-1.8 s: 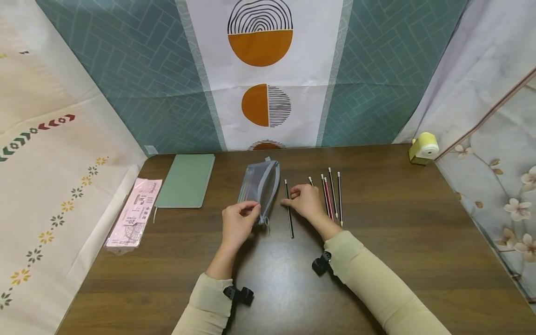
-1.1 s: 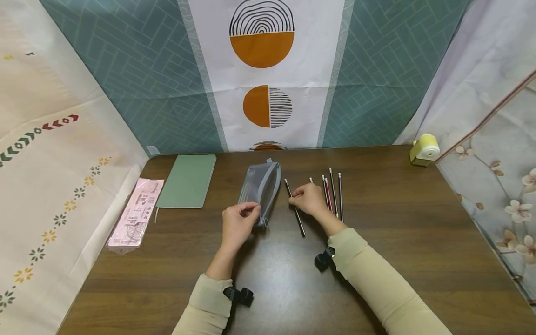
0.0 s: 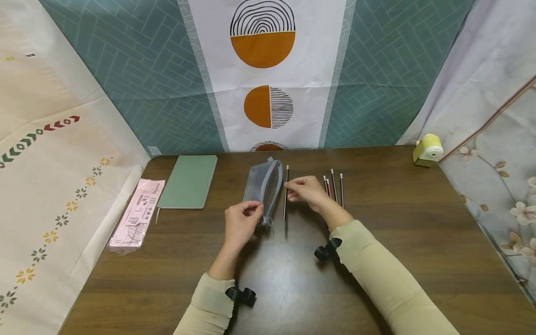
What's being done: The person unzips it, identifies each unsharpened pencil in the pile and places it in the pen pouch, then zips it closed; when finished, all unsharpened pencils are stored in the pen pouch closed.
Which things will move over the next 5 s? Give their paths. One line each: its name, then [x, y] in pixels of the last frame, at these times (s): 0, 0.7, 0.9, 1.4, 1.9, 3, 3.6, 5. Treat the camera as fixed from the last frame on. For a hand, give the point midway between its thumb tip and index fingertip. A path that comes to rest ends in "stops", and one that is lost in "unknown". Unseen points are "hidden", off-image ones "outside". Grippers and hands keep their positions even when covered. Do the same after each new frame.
black unsharpened pencil: [286, 194] [277, 191] [277, 192] [273, 193] hidden hidden hidden hidden
left hand: [260, 206] [261, 207] [262, 207] [262, 209] [263, 209] [267, 223] [268, 224] [271, 224]
right hand: [283, 186] [276, 182] [275, 186] [271, 191] [274, 189] [277, 217] [274, 233] [277, 234]

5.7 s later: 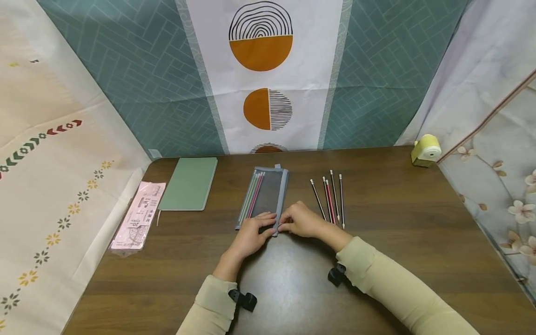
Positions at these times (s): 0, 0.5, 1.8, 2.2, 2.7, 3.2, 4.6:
gray mesh zipper pen pouch: [264, 198] [261, 198] [269, 209] [270, 210] [267, 214] [262, 203] [268, 197]
left hand: [274, 225] [274, 225] [274, 236] [262, 229] [238, 227] [235, 223] [232, 203]
right hand: [276, 230] [276, 218] [299, 183] [297, 186] [294, 188] [297, 196] [299, 198]

